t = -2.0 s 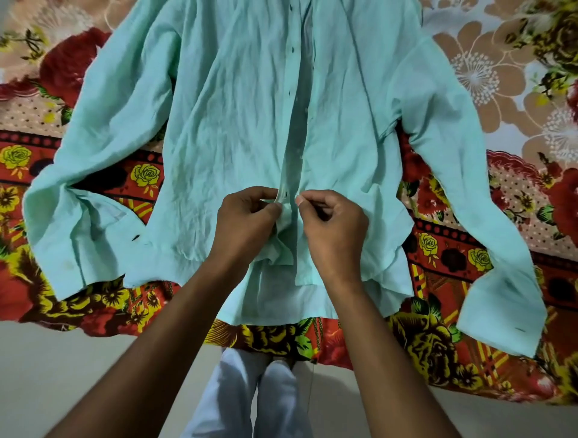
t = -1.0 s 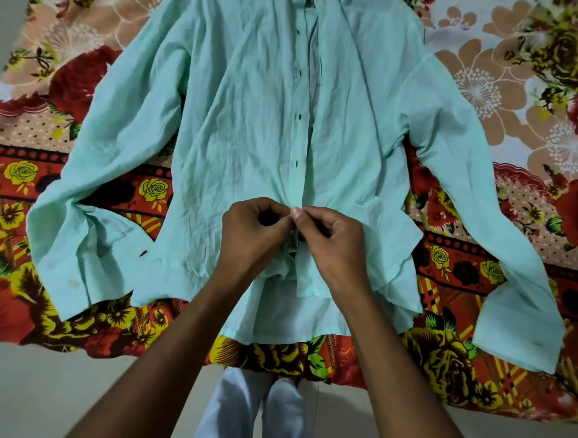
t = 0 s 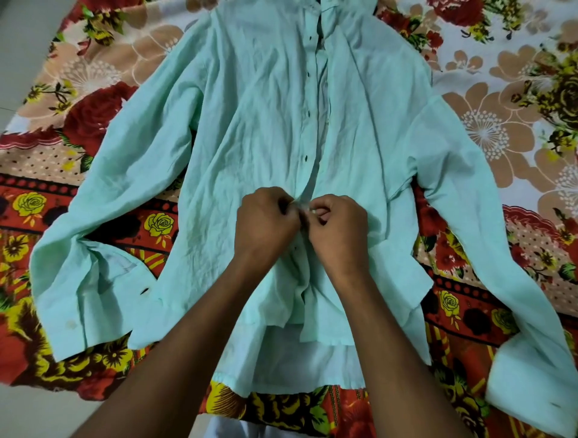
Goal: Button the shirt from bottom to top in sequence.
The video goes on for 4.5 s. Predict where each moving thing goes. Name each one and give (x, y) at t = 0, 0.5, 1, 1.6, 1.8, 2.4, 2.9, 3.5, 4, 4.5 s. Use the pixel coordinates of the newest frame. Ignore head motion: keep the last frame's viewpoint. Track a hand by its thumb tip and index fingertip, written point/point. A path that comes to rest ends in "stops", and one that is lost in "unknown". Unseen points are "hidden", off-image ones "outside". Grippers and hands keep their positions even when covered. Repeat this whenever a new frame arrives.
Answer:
mint green button-up shirt: (298, 170) (298, 170) (301, 169) (307, 176) (311, 176) (303, 166) (304, 167) (309, 176) (314, 180) (311, 163)
left hand: (289, 207)/(292, 214) (295, 209)/(304, 204) (301, 209)/(298, 213) (326, 163)/(304, 158) (310, 161)/(299, 164) (296, 154)/(299, 160) (298, 161)/(309, 156) (306, 160)/(309, 163) (308, 157)/(300, 155) (310, 119)/(308, 121)
right hand: (307, 210)/(309, 207) (309, 201)/(306, 201) (309, 200)/(302, 203) (337, 169)/(326, 161) (335, 168)/(321, 159) (315, 158)/(312, 161) (311, 156)/(309, 153) (315, 158)/(313, 155) (329, 147)/(324, 140) (321, 117)/(326, 121)

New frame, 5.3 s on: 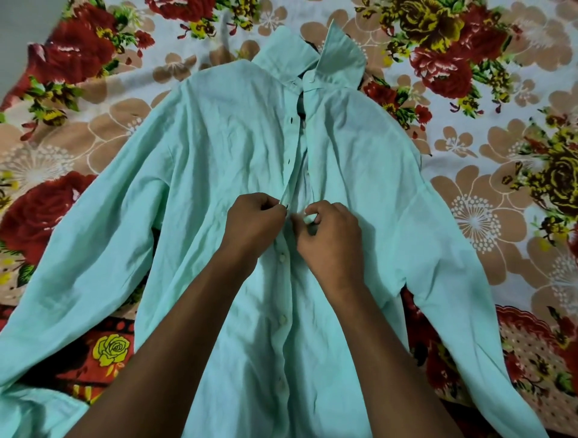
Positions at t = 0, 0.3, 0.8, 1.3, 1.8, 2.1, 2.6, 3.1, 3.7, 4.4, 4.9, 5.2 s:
left hand: (275, 214)/(282, 218) (280, 210)/(283, 217) (288, 213)/(291, 211) (290, 214)/(293, 216) (289, 216)/(292, 218) (290, 215)/(285, 224) (288, 170)/(286, 170) (277, 165)/(286, 166) (287, 158)/(293, 162) (295, 163)/(293, 167) (298, 174)/(297, 172) (298, 172)/(295, 172)
right hand: (299, 213)/(306, 213) (315, 212)/(314, 206) (301, 207)/(302, 206) (302, 209)/(301, 204) (306, 210)/(300, 209) (304, 216)/(308, 214) (296, 172)/(307, 165) (304, 158)/(306, 161) (303, 158)/(298, 158) (304, 157)/(298, 158) (311, 163)/(304, 164) (311, 166)/(305, 167)

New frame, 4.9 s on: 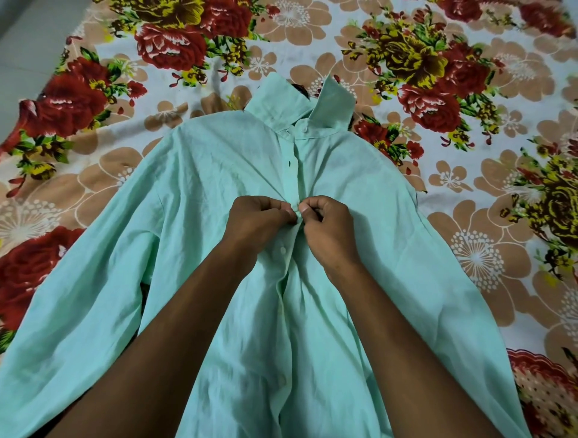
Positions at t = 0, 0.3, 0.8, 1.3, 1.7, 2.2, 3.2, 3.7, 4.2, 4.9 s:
mint green button-up shirt: (285, 310) (286, 310) (286, 311) (284, 307) (281, 303) (282, 299) (282, 301) (285, 302) (282, 296) (284, 293)
left hand: (292, 219)/(290, 217) (292, 217)/(289, 216) (289, 213)/(284, 214) (289, 168)/(279, 171) (274, 168)/(271, 177) (279, 167)/(281, 165) (279, 170)/(282, 169) (285, 144)/(286, 134) (277, 142)/(281, 137) (283, 139)/(278, 142)
right hand: (305, 206)/(298, 207) (305, 209)/(300, 209) (305, 206)/(315, 205) (302, 170)/(297, 164) (290, 169)/(293, 166) (295, 161)/(294, 165) (291, 161)/(289, 163) (300, 131)/(305, 131) (293, 134)/(298, 129) (301, 132)/(301, 131)

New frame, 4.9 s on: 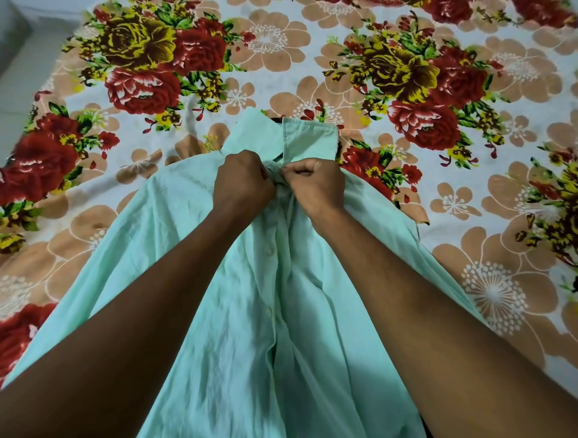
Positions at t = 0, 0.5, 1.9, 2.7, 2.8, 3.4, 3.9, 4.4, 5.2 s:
mint green button-up shirt: (278, 352) (277, 354) (278, 351) (278, 352) (278, 351) (278, 349) (279, 351) (276, 422) outside
left hand: (265, 179)/(260, 182) (268, 173)/(281, 157) (262, 176)/(243, 167) (269, 177)/(247, 157) (271, 176)/(245, 158) (266, 173)/(238, 158) (269, 165)/(250, 162) (78, 343)/(70, 326) outside
right hand: (284, 170)/(284, 168) (291, 167)/(292, 168) (278, 166)/(277, 164) (279, 172)/(276, 167) (278, 170)/(275, 166) (282, 169)/(280, 168) (288, 169)/(286, 168) (112, 343)/(105, 309) outside

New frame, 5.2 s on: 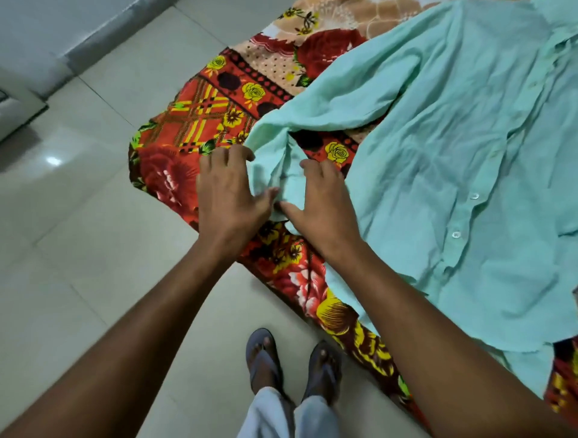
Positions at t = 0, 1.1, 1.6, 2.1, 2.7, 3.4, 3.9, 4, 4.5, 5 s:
mint green button-up shirt: (483, 158) (488, 156) (485, 156) (485, 158) (484, 156) (484, 155) (496, 159) (504, 166) (504, 166) (550, 203)
left hand: (275, 189)/(253, 164) (272, 206)/(282, 194) (283, 206)/(268, 191) (280, 205)/(254, 194) (281, 196)/(260, 184) (286, 207)/(269, 186) (317, 176)/(298, 155) (382, 185)/(373, 168) outside outside
right hand: (280, 204)/(304, 168) (290, 187)/(286, 175) (295, 199)/(291, 194) (294, 193)/(308, 222) (294, 195)/(295, 197) (291, 200)/(300, 210) (345, 177)/(338, 184) (394, 184)/(383, 183) outside outside

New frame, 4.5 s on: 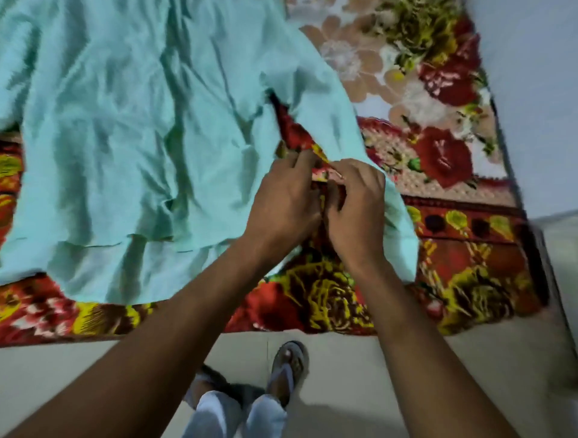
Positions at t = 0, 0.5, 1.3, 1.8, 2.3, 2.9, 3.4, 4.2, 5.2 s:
mint green button-up shirt: (163, 81) (194, 99) (201, 100) (192, 97) (199, 98) (204, 100) (198, 102) (191, 98) (191, 88)
left hand: (323, 188)/(317, 170) (395, 264)/(387, 248) (402, 253)/(392, 252) (391, 250)/(386, 249) (392, 253)/(391, 261) (387, 269)/(404, 264) (390, 266)/(388, 263) (392, 261)/(386, 268) (402, 260)/(403, 258)
right hand: (337, 186)/(334, 165) (408, 259)/(421, 242) (412, 259)/(410, 243) (395, 261)/(401, 250) (408, 264)/(411, 261) (409, 265)/(409, 260) (408, 268)/(400, 259) (399, 267)/(406, 260) (406, 260)/(415, 238)

